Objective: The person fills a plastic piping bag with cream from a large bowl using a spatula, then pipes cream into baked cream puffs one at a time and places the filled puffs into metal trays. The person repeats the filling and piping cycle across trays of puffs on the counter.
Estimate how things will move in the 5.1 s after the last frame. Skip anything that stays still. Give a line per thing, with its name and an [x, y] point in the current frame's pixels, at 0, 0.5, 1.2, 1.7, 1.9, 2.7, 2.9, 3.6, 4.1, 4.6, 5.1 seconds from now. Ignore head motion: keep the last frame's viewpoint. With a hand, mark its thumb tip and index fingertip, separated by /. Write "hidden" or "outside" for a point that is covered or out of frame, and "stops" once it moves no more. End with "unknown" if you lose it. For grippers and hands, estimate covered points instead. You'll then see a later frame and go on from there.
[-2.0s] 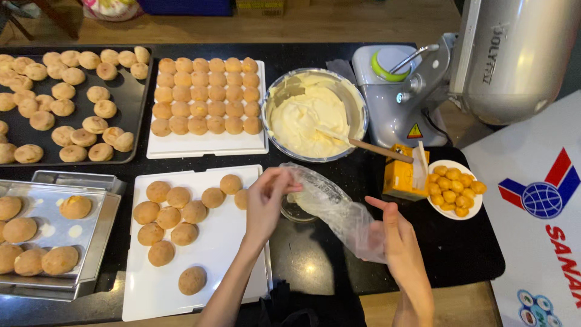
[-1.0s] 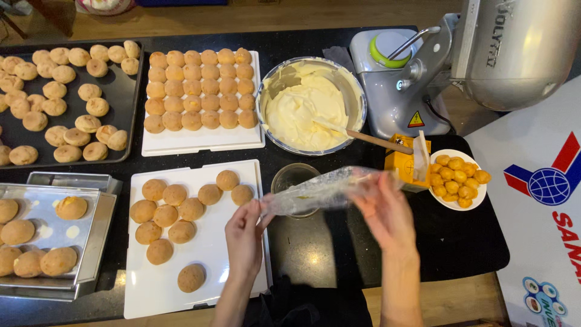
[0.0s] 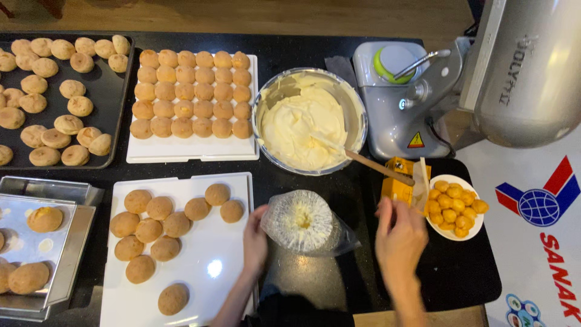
clear plastic piping bag: [303, 223] [312, 224] [284, 233] [271, 207] [276, 185] [293, 151] [275, 154] [285, 171] [230, 176] [237, 235] [252, 221]
spatula with wooden handle: [358, 158] [369, 145] [338, 156] [338, 150] [350, 123] [333, 147] [325, 168] [342, 163] [415, 131] [346, 154] [338, 157]
tall clear glass: [300, 227] [302, 228] [267, 239] [250, 223] [254, 209] [275, 187] [254, 191] [249, 198] [198, 201] [213, 244] [230, 231]
left hand: [268, 219]/[274, 207] [317, 240]/[306, 219] [298, 255]/[280, 229] [286, 233]/[264, 200] [286, 217]/[262, 175] [304, 189]/[278, 144] [289, 186]/[255, 144] [298, 198]/[270, 167] [256, 208]/[219, 169] [248, 259]/[233, 224] [264, 252]/[246, 214]
right hand: [374, 204]/[382, 202] [399, 142]/[412, 145] [357, 153]/[368, 168] [363, 153]/[364, 166] [387, 138]/[382, 144] [387, 143]/[394, 120] [389, 168]/[391, 141] [400, 165]/[402, 186] [466, 130]/[496, 139] [364, 148]/[388, 148] [362, 155]/[374, 170]

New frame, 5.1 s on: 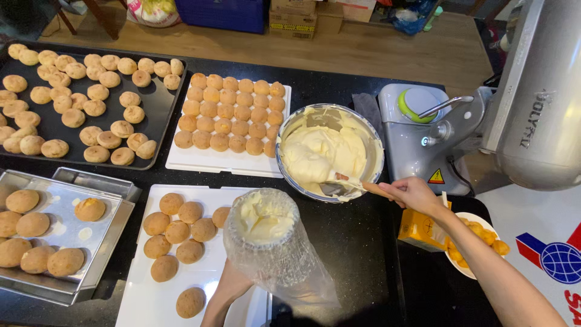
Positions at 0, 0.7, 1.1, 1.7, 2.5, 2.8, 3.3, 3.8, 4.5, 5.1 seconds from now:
clear plastic piping bag: [269, 238] [308, 189] [312, 190] [321, 236] [318, 243] [327, 229] [323, 225] [374, 86] [344, 122] [359, 129]
spatula with wooden handle: [359, 184] [409, 144] [376, 198] [377, 162] [364, 191] stops
tall clear glass: [261, 236] [304, 194] [307, 197] [319, 248] stops
left hand: [277, 271]/[263, 231] [309, 223]/[298, 178] [319, 225]/[295, 187] [329, 261]/[314, 222] [279, 218]/[299, 218] [292, 208]/[308, 196] [254, 202]/[270, 194] [350, 81]/[353, 71] [368, 55]/[367, 57] [356, 99]/[353, 109]
right hand: [381, 186]/[392, 203] [464, 150]/[472, 157] [420, 217]/[449, 189] [405, 175]/[416, 169] [362, 253]/[347, 240] [382, 235]/[363, 221] [424, 223]/[388, 212] [571, 76]/[549, 27] [346, 94]/[333, 100] [357, 115]/[358, 99]

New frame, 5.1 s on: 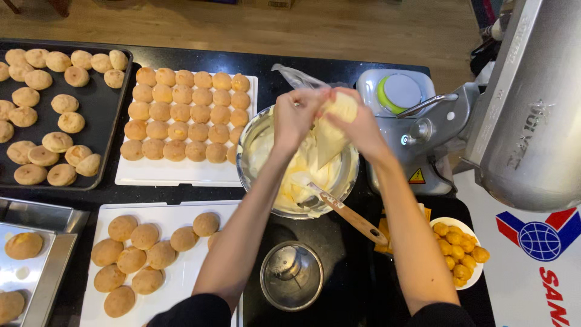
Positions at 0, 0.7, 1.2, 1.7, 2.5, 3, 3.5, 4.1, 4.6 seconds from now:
clear plastic piping bag: [334, 125] [367, 175] [386, 180] [317, 195] [209, 218] [50, 281] outside outside [10, 279]
round golden cream puff: outside outside outside outside [3, 160] [22, 205] [28, 218] stops
left hand: [329, 92]/[326, 102] [316, 301]/[305, 222] [251, 282]/[227, 249] [93, 231]/[94, 220] [32, 146]/[32, 128] [4, 214]/[35, 196] [7, 229]/[46, 208] outside/[50, 210] outside/[47, 212]
right hand: [331, 110]/[332, 91] [372, 160]/[373, 158] [405, 163]/[403, 159] unknown

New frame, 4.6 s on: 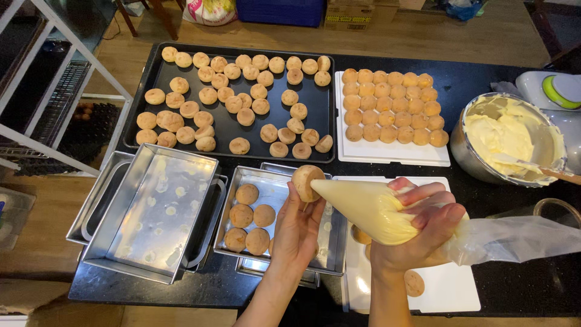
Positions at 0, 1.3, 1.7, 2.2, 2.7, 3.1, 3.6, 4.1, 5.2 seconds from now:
clear plastic piping bag: [379, 209] [504, 230] outside outside outside outside outside outside [539, 206]
round golden cream puff: [308, 183] [401, 190] [423, 160] [462, 174] [456, 182] [414, 169] [429, 143] [402, 115] [348, 130]
left hand: [288, 186]/[309, 178] [382, 173]/[402, 171] [409, 151]/[431, 147] [468, 181]/[465, 165] [461, 193]/[462, 174] [398, 155]/[430, 159] [425, 127]/[427, 128] [417, 110]/[406, 108] [338, 125]/[346, 121]
right hand: [460, 214]/[419, 221] [558, 238]/[530, 234] outside outside outside outside outside outside outside/[573, 197]

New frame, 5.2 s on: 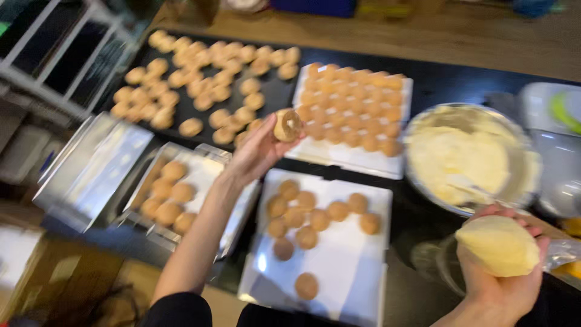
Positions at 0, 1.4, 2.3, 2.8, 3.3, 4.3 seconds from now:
clear plastic piping bag: [497, 245] [417, 226] [423, 228] [430, 228] [434, 229] [389, 215]
round golden cream puff: [287, 125] hidden [235, 233] [232, 232] [221, 206] hidden
left hand: [272, 119]/[291, 116] [248, 245]/[253, 222] [238, 244]/[242, 219] [223, 239]/[235, 214] [223, 215]/[227, 193] [249, 183]/[250, 176]
right hand: [555, 242]/[535, 243] [489, 228]/[463, 233] [498, 232]/[475, 235] [489, 232]/[479, 235] [491, 231]/[482, 233] [450, 214]/[429, 212]

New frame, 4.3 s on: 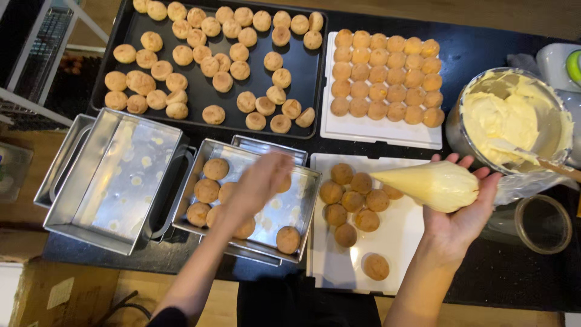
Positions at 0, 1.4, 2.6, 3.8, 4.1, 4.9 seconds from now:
clear plastic piping bag: [438, 185] [424, 207] [447, 214] outside outside outside
round golden cream puff: [291, 109] [327, 182] [349, 183] [478, 119] [465, 120] [461, 111]
left hand: [290, 169]/[288, 162] [314, 179]/[321, 173] [326, 180]/[348, 178] [460, 103]/[484, 106] [449, 104]/[471, 106] [449, 95]/[468, 97]
right hand: [502, 178]/[485, 178] [546, 235]/[487, 218] outside/[519, 227] outside outside outside

